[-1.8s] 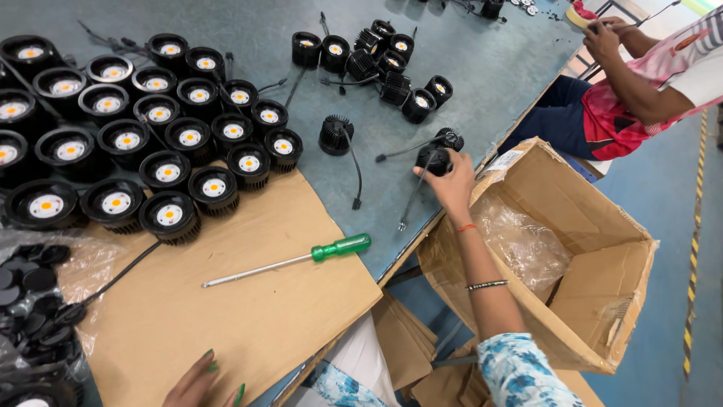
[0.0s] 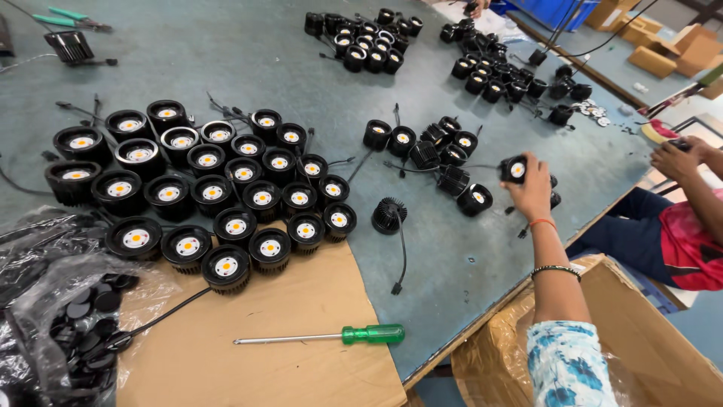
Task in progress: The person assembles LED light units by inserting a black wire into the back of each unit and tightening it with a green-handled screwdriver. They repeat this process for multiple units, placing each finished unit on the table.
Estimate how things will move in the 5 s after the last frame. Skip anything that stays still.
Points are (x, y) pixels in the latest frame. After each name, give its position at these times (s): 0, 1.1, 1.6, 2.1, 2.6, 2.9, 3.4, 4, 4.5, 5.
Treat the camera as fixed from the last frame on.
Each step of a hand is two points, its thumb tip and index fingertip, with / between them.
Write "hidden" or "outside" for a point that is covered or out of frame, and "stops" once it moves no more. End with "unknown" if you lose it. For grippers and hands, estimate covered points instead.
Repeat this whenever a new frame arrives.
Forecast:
black LED light unit with wire: (515, 170) outside outside outside outside outside outside outside outside outside
small round black cap: hidden hidden (258, 370) (288, 385) (317, 400) outside (305, 383) (300, 399) (297, 389) hidden
right hand: (497, 182)/(521, 147) (274, 357)/(254, 387) (222, 394)/(219, 380) outside outside (300, 403)/(294, 381) (312, 392)/(293, 363) outside/(298, 390) (311, 388)/(292, 380) (308, 404)/(291, 390)

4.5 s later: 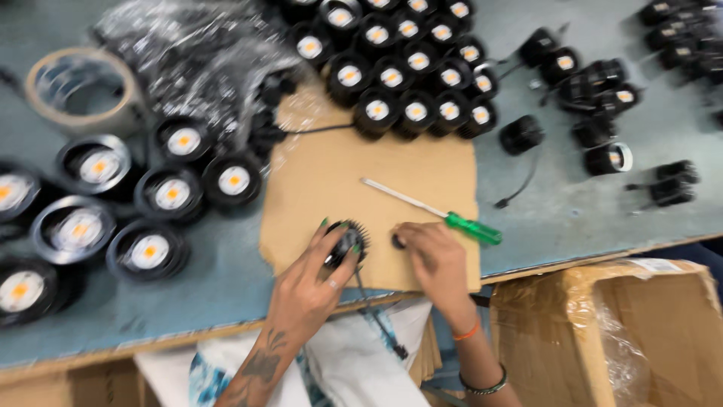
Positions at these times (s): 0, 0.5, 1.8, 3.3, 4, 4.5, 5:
green-handled screwdriver: (443, 216) (443, 216) (443, 216) (443, 216) (438, 220) (500, 224) (446, 246)
black LED light unit with wire: (345, 244) (344, 245) (353, 238) (353, 243) (333, 249) (312, 244) (315, 242)
small round black cap: (399, 240) hidden (363, 228) (362, 233) (338, 243) (316, 239) (317, 238)
left hand: (339, 269)/(354, 252) (341, 270)/(353, 252) (357, 268)/(360, 250) (355, 268)/(362, 236) (336, 274)/(331, 247) (322, 257)/(311, 231) (325, 252)/(315, 225)
right hand: (409, 244)/(399, 231) (401, 256)/(393, 239) (366, 241)/(366, 220) (369, 251)/(367, 228) (434, 229)/(446, 215) (482, 215)/(478, 218) (438, 230)/(416, 248)

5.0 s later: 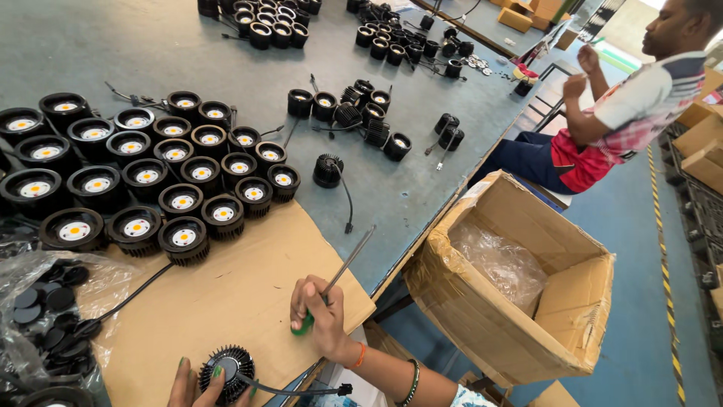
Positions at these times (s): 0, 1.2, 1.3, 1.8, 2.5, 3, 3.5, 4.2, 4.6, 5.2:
green-handled screwdriver: (325, 291) (337, 270) (321, 280) (276, 293) (292, 332) (291, 350) (244, 305) (306, 279) (270, 286) (264, 290)
black LED light unit with wire: (227, 374) (234, 364) (230, 366) (223, 369) (232, 363) (233, 365) (234, 366) (234, 365) (235, 362) (237, 359)
small round black cap: (227, 369) (236, 356) (232, 357) (234, 357) (235, 356) (237, 359) (237, 359) (237, 358) hidden hidden
left hand: (245, 374)/(216, 359) (252, 383)/(228, 365) (251, 383)/(225, 365) (239, 382)/(221, 360) (232, 372)/(225, 349) (232, 374)/(228, 353) (231, 376)/(226, 351) (236, 370)/(229, 347) (242, 369)/(235, 347) (245, 361)/(236, 343)
right hand: (309, 284)/(307, 310) (329, 258)/(320, 300) (312, 270)/(307, 313) (250, 301)/(271, 328) (284, 368)/(291, 375) (276, 385)/(285, 392) (240, 353)/(245, 347) (287, 275)/(303, 294) (253, 292)/(276, 324) (256, 296)/(283, 318)

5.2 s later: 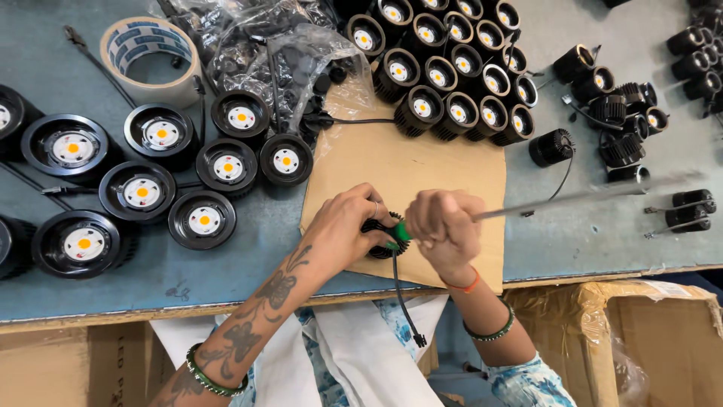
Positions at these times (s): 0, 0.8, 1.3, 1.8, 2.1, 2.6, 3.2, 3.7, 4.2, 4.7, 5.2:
green-handled screwdriver: (491, 214) (495, 218) (648, 252) (539, 197) (478, 205) (479, 183) (453, 196) (445, 200) (428, 209) (444, 209) (449, 212)
black LED light unit with wire: (384, 235) (388, 234) (386, 234) (387, 230) (383, 232) (387, 229) (395, 177) outside outside outside outside
black LED light unit with wire: (551, 148) (551, 148) (551, 148) (551, 148) (551, 148) (551, 148) (551, 148) (551, 148) (551, 148) (551, 148) (536, 153)
left hand: (388, 242)/(392, 223) (388, 243)/(393, 223) (389, 264)/(389, 187) (388, 256)/(383, 184) (388, 257)/(385, 187) (389, 256)/(402, 218) (400, 197)/(381, 156) outside outside outside (514, 157)/(557, 162)
right hand: (459, 209)/(452, 241) (450, 202)/(447, 234) (608, 211)/(559, 249) (509, 182)/(493, 219) (440, 196)/(443, 229) (472, 191)/(482, 208) (454, 202)/(465, 211) (444, 206)/(456, 211) (428, 212)/(444, 214) (428, 217)/(447, 205) (432, 216)/(450, 210)

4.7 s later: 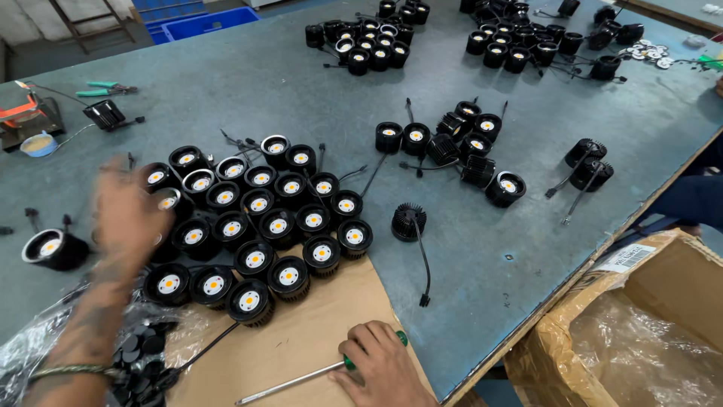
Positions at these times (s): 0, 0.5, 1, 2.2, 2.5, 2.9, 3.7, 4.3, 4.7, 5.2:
green-handled screwdriver: (339, 365) (340, 370) (340, 362) (340, 341) stops
black LED light unit with wire: (408, 222) (409, 227) (342, 279) outside outside outside outside outside outside outside
left hand: (166, 197)/(150, 172) (397, 239)/(435, 217) (356, 299)/(342, 251) outside outside outside outside outside outside outside
right hand: (335, 379)/(346, 353) (333, 380)/(347, 360) (335, 375)/(342, 355) outside outside/(293, 406) outside outside outside (171, 333)/(163, 321) (276, 359)/(264, 359)

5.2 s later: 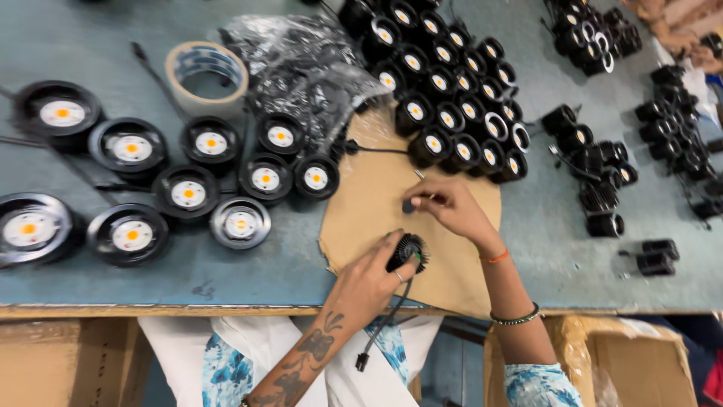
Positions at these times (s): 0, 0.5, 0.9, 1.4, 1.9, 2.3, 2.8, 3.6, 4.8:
green-handled screwdriver: (452, 208) (452, 208) (452, 208) (452, 208) (452, 208) (452, 208) (452, 208) (452, 208) (471, 249)
black LED light unit with wire: (406, 253) (405, 255) (405, 255) (406, 256) (405, 256) (406, 256) (387, 263) (341, 260) (389, 257)
small round black cap: (408, 207) (419, 227) (427, 241) (418, 252) (411, 250) (411, 252) (378, 255) (343, 258) (394, 255)
left hand: (392, 275)/(413, 262) (385, 277)/(410, 262) (390, 279)/(412, 263) (395, 277)/(408, 268) (400, 280)/(408, 272) (403, 277)/(409, 266) (367, 291)/(381, 262) (347, 256)/(354, 234) (380, 283)/(389, 259)
right hand: (413, 200)/(405, 193) (419, 235)/(413, 219) (434, 246)/(426, 229) (426, 262)/(415, 242) (428, 258)/(413, 249) (429, 262)/(414, 246) (407, 269)/(412, 232) (419, 243)/(433, 214) (488, 237)/(482, 239)

